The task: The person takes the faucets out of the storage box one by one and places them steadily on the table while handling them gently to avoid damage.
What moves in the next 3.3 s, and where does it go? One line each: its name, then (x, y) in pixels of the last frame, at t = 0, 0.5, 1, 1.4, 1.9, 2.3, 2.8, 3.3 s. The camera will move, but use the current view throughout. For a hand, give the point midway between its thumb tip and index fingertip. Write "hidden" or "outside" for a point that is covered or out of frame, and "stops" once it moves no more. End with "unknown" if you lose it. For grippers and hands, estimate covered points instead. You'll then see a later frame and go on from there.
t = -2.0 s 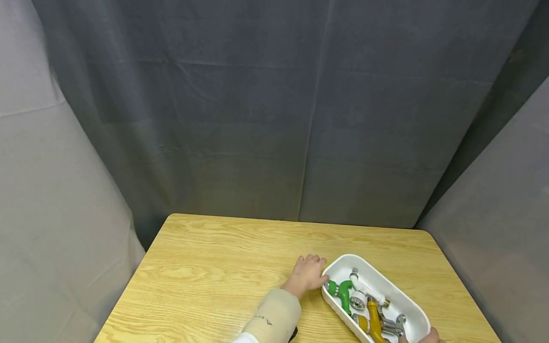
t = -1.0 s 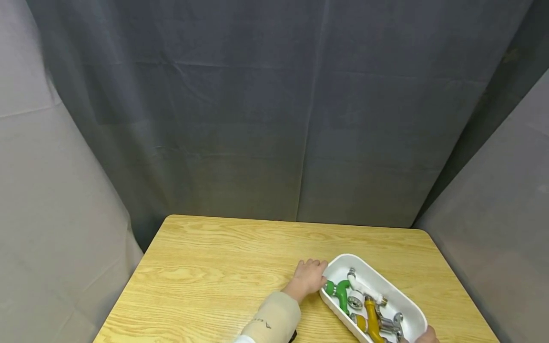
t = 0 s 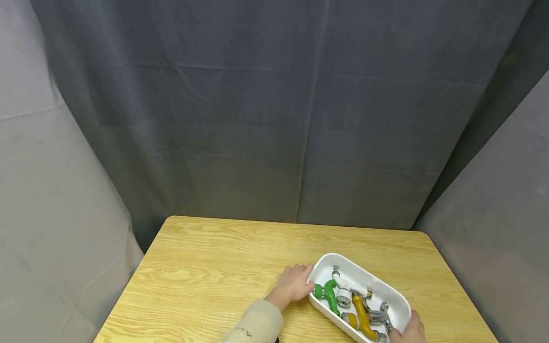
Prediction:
white plastic storage box: (359, 300) (350, 297) (343, 296) (337, 295) (328, 294) (318, 293) (306, 292) (295, 290)
chrome faucet: (377, 316) (369, 309) (363, 307) (357, 303) (348, 301) (339, 298) (327, 296) (318, 293)
yellow faucet: (362, 317) (354, 313) (349, 312) (344, 309) (335, 309) (327, 305) (315, 304) (305, 301)
left hand: (321, 272) (312, 272) (306, 274) (300, 274) (292, 276) (283, 276) (271, 276) (261, 276)
right hand: (407, 318) (397, 307) (392, 302) (385, 298) (377, 295) (368, 292) (355, 288) (345, 286)

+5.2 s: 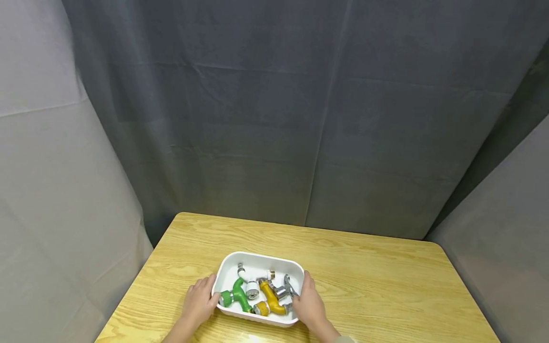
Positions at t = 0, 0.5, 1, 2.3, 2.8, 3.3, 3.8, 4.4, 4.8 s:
white plastic storage box: (258, 289) (252, 288) (246, 289) (239, 284) stops
chrome faucet: (283, 291) (277, 291) (271, 291) (264, 285) stops
yellow faucet: (270, 298) (265, 299) (259, 299) (251, 292) stops
left hand: (228, 280) (221, 280) (216, 281) (208, 276) (209, 275) (211, 269) stops
right hand: (309, 282) (304, 282) (299, 282) (290, 276) (289, 276) (289, 276) (289, 275) (282, 265) (272, 266)

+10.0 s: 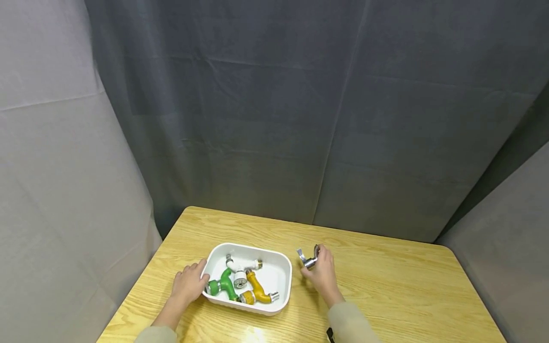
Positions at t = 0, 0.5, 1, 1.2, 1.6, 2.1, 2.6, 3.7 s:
chrome faucet: (311, 261) (310, 270) (308, 272) (308, 272) (308, 272) (307, 272) (307, 271) (313, 272)
right hand: (318, 254) (319, 262) (316, 266) (316, 265) (316, 266) (316, 264) (315, 263) (281, 252)

